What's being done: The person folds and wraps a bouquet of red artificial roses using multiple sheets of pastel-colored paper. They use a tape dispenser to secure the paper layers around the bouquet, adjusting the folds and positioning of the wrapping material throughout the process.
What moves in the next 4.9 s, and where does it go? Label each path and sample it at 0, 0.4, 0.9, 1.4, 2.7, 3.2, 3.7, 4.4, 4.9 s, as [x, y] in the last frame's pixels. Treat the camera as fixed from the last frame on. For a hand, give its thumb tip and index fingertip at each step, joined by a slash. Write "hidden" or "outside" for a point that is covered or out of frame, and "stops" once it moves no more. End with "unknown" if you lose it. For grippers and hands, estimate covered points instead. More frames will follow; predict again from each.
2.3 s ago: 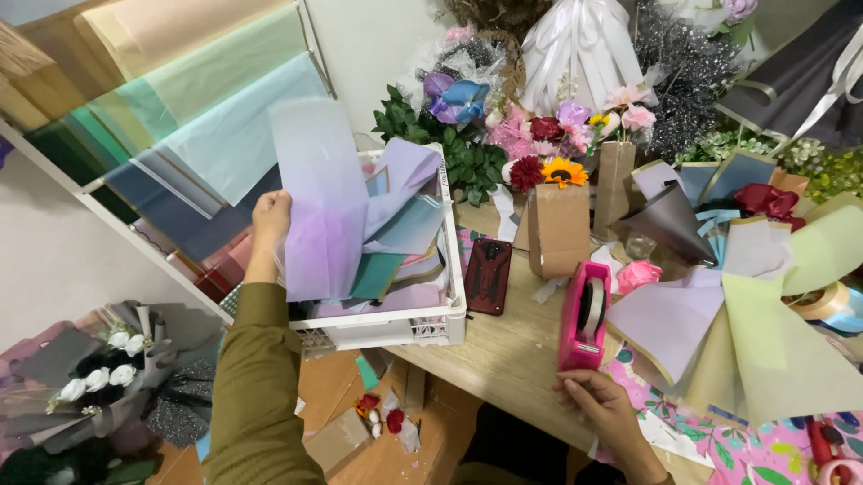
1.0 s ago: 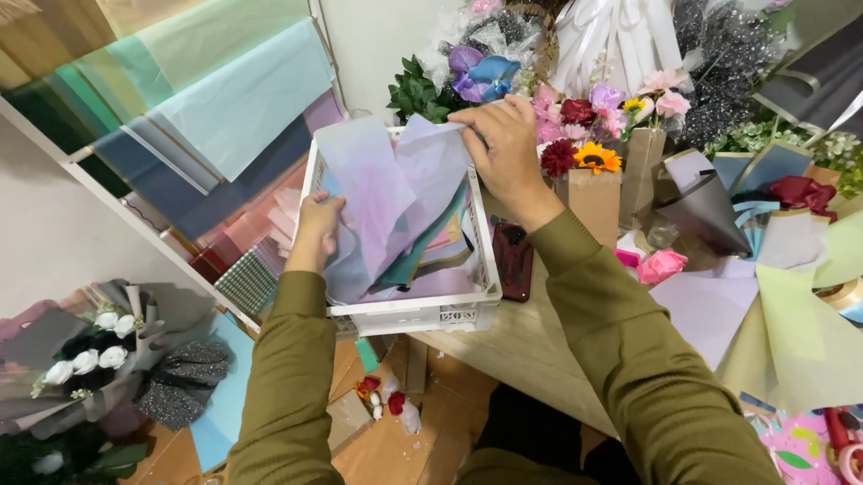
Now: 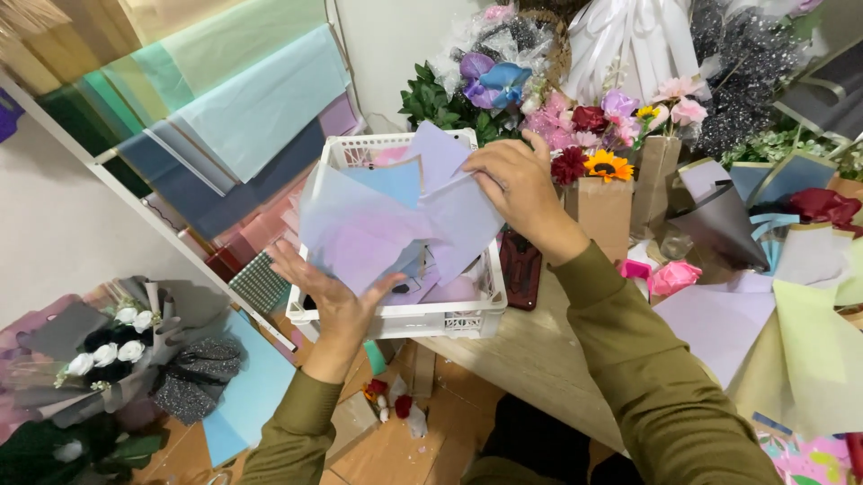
translucent lavender gradient paper sheet: [357, 229] [359, 212] [391, 259] [391, 271] [358, 199] [384, 215] [444, 267] hidden hidden
translucent lavender gradient paper sheet: [445, 222] [528, 135] [390, 158] [394, 204] [368, 171] [374, 180] [429, 221] stops
crinkled teal paper sheet: hidden hidden hidden hidden hidden [494, 147] [693, 286] [745, 306] [698, 331]
teal paper sheet with gold border: hidden hidden hidden hidden [405, 230] [517, 132] [737, 287] outside outside
left hand: [394, 265]/[302, 259] [364, 253]/[371, 241] [325, 274]/[344, 217] [339, 245]/[334, 240] [333, 221]/[343, 204] [351, 232]/[362, 216] [641, 364]/[604, 232] [739, 275]/[746, 274] [696, 259]/[702, 252]
right hand: [474, 171]/[466, 170] [621, 90]/[617, 84] [403, 199]/[391, 192] [467, 262]/[424, 245] [395, 258]/[380, 255] [578, 127]/[574, 117] [815, 276]/[815, 257] outside outside

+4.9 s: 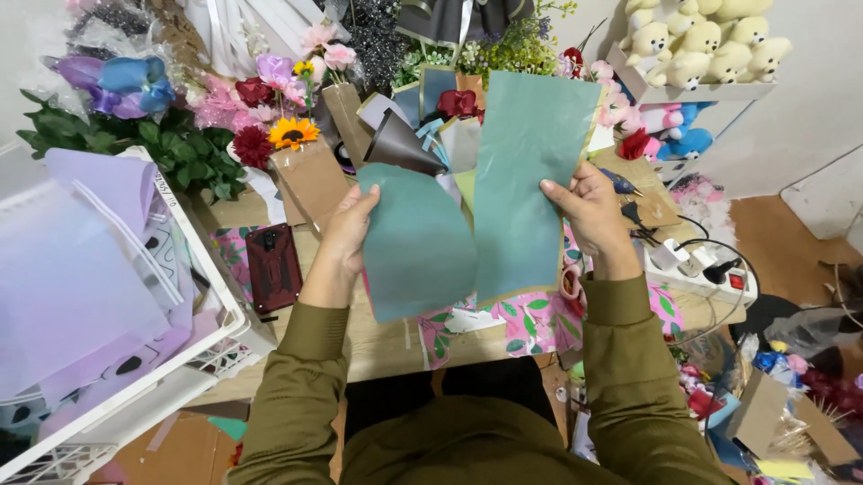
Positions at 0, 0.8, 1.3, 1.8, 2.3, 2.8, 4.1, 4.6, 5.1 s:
crinkled teal paper sheet: [415, 242] [296, 250] stops
teal paper sheet with gold border: [529, 182] [579, 218] [523, 183] [525, 180] [526, 182] [523, 195] [518, 232] [515, 260] [513, 270]
left hand: [377, 188]/[383, 179] [337, 191]/[309, 162] [494, 162]/[490, 129] [491, 127]/[493, 130] [499, 143]/[496, 134] [499, 154]/[491, 139] [518, 188]/[517, 169] [491, 225]/[497, 221] [494, 243]/[497, 229]
right hand: [542, 181]/[551, 168] [605, 211]/[623, 168] [541, 151]/[551, 121] [547, 122]/[555, 122] [531, 151]/[531, 108] [532, 170]/[527, 129] [520, 185]/[514, 179] [532, 217]/[543, 190] [524, 245]/[543, 255]

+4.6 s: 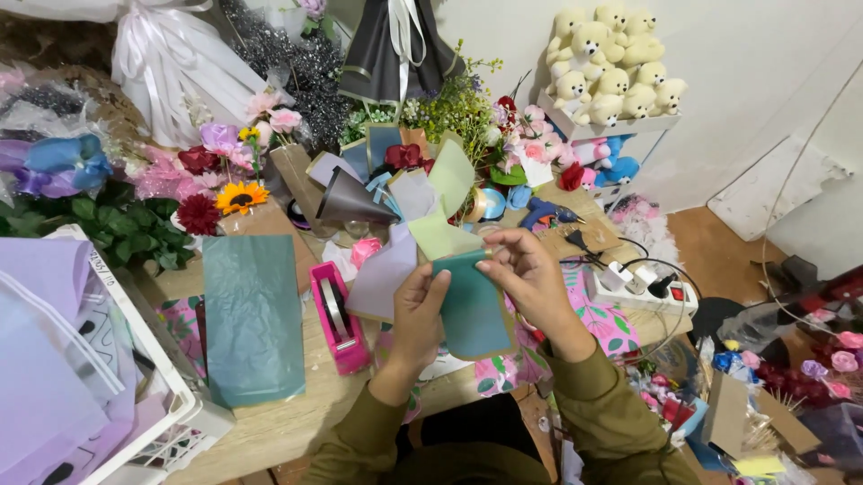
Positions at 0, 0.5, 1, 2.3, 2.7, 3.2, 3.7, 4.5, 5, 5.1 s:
teal paper sheet with gold border: [472, 304] [471, 315] [479, 326] [529, 304] [539, 308] [503, 324] [503, 374] [504, 408] [495, 397] [491, 398]
red rose bouquet in pastel paper: [411, 222] [411, 222] [411, 222] [413, 220] [420, 219] [447, 253] [451, 300] [456, 336] [467, 321] [465, 323]
left hand: [445, 272]/[451, 267] [450, 290]/[451, 275] [466, 291]/[461, 286] [418, 228]/[387, 237] [422, 233]/[392, 238] [464, 283]/[435, 250] [467, 321]/[437, 269] [473, 362]/[450, 305] [482, 347]/[443, 296] [476, 347]/[443, 296]
right hand: [481, 263]/[489, 236] [478, 290]/[496, 298] [476, 298]/[479, 276] [525, 257]/[523, 248] [535, 267]/[532, 258] [487, 286]/[494, 266] [488, 322]/[501, 304] [483, 350]/[517, 290] [481, 336]/[510, 286] [483, 336]/[510, 288]

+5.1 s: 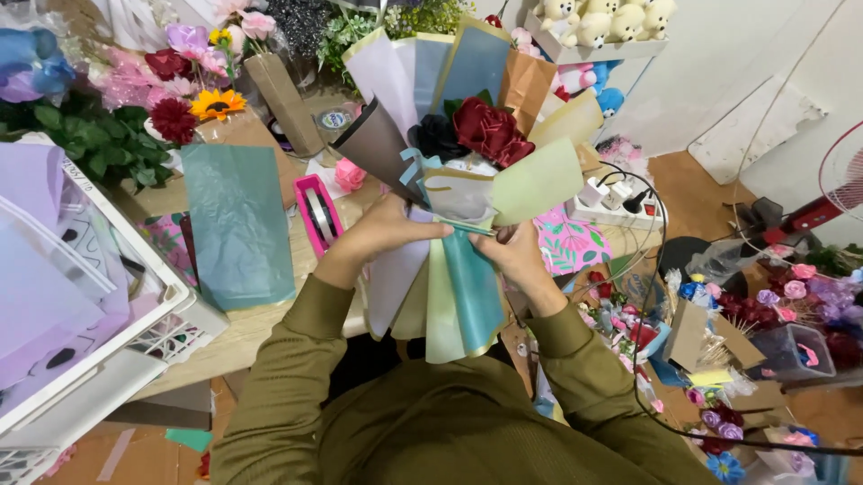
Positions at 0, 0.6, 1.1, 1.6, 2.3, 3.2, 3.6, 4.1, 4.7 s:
teal paper sheet with gold border: [472, 287] [492, 315] [499, 306] [450, 288] [394, 302] [390, 297] [388, 295] stops
red rose bouquet in pastel paper: [448, 209] [472, 248] [480, 240] [438, 228] [406, 240] [404, 239] [401, 237] stops
pink tape dispenser: [318, 216] [318, 216] [328, 208] [349, 184] stops
left hand: [459, 229]/[427, 192] [327, 264]/[302, 245] [351, 241]/[331, 219] [342, 214]/[338, 206] [402, 271]/[396, 265] [406, 290]/[398, 258] stops
right hand: [466, 235]/[492, 189] [489, 276]/[495, 266] [502, 263]/[503, 255] [449, 246]/[455, 243] [405, 264]/[401, 272] [423, 311]/[418, 316] [394, 206]/[394, 201] [359, 195]/[373, 199] [364, 197]/[368, 201]

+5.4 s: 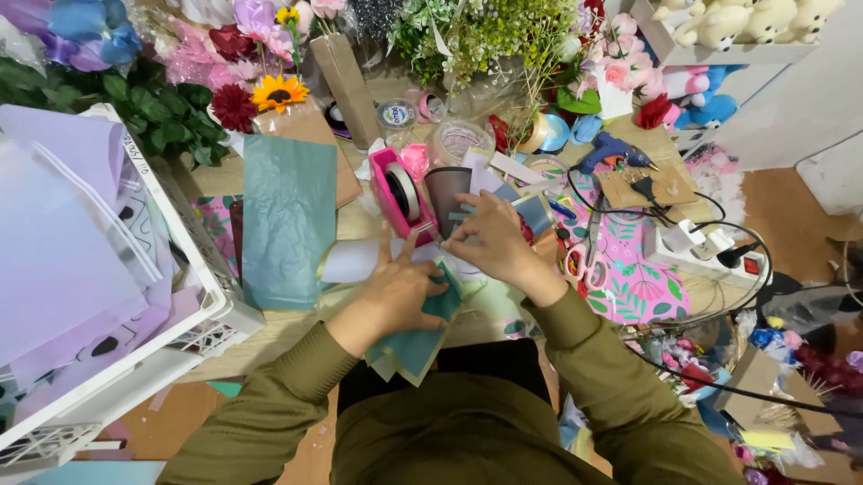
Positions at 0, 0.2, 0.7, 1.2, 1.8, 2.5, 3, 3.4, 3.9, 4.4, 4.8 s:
teal paper sheet with gold border: [422, 327] [421, 328] [422, 330] [421, 325] [420, 327] [446, 294] [391, 326] [389, 327] [387, 325] [374, 297] [373, 287]
red rose bouquet in pastel paper: [449, 263] [450, 261] [456, 263] [458, 265] [460, 267] [461, 271] [464, 275] [466, 275] [463, 274] [465, 265] [468, 261]
strip of clear tape: [431, 236] [439, 253] [450, 275] [457, 286] [456, 286] [458, 295] [454, 285] [453, 284] [447, 276] [462, 295] [456, 287]
left hand: [442, 327]/[445, 288] [442, 327]/[446, 289] [438, 326]/[447, 287] [431, 327]/[448, 286] [431, 326]/[447, 288] [462, 330]/[445, 290] [454, 316]/[445, 282] [462, 317]/[448, 273] [431, 299]/[446, 270] [445, 300]/[443, 262] [455, 293]/[446, 260]
right hand: [448, 248]/[450, 250] [452, 270]/[458, 272] [475, 323]/[474, 319] [478, 326]/[477, 323] [475, 323]/[474, 327] [466, 318]/[464, 320] [466, 323]/[465, 325] [468, 323]/[464, 325] [468, 323]/[463, 326] [470, 308]/[467, 308] [462, 300]/[459, 303]

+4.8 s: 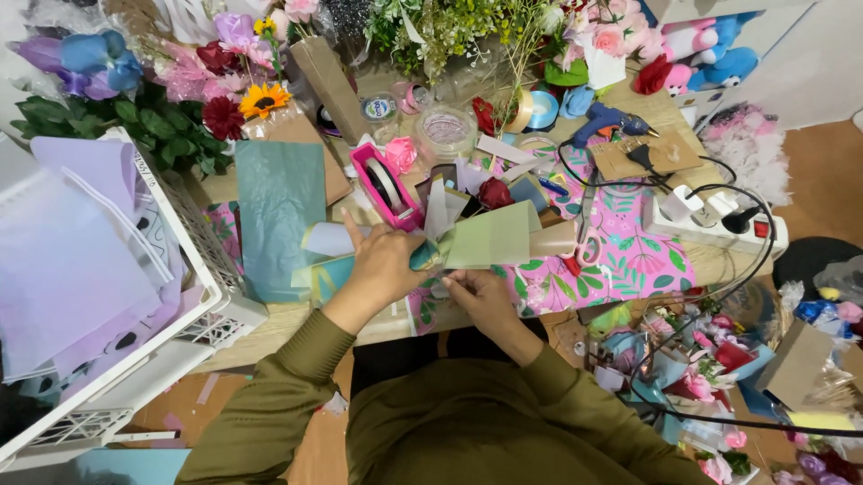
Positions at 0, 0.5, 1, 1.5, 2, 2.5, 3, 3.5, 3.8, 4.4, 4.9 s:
teal paper sheet with gold border: [351, 273] [347, 275] [350, 275] [361, 285] [408, 305] [409, 304] [411, 307] stops
strip of clear tape: [437, 269] [433, 265] hidden hidden hidden [421, 228] hidden hidden hidden hidden hidden
left hand: [430, 275]/[422, 244] [428, 274]/[422, 244] [428, 274]/[423, 246] [430, 281]/[428, 248] [435, 271]/[423, 244] [407, 223]/[401, 219] [424, 260]/[423, 249] [425, 253]/[423, 244] [427, 257]/[431, 248] [431, 258]/[436, 253] [434, 252]/[435, 243]
right hand: [443, 282]/[442, 286] [438, 272]/[443, 281] [433, 267]/[436, 274] [445, 254]/[441, 271] [435, 245]/[440, 253] [440, 251]/[447, 252] [438, 254]/[446, 253] [441, 241]/[441, 245] [441, 250]/[446, 248] stops

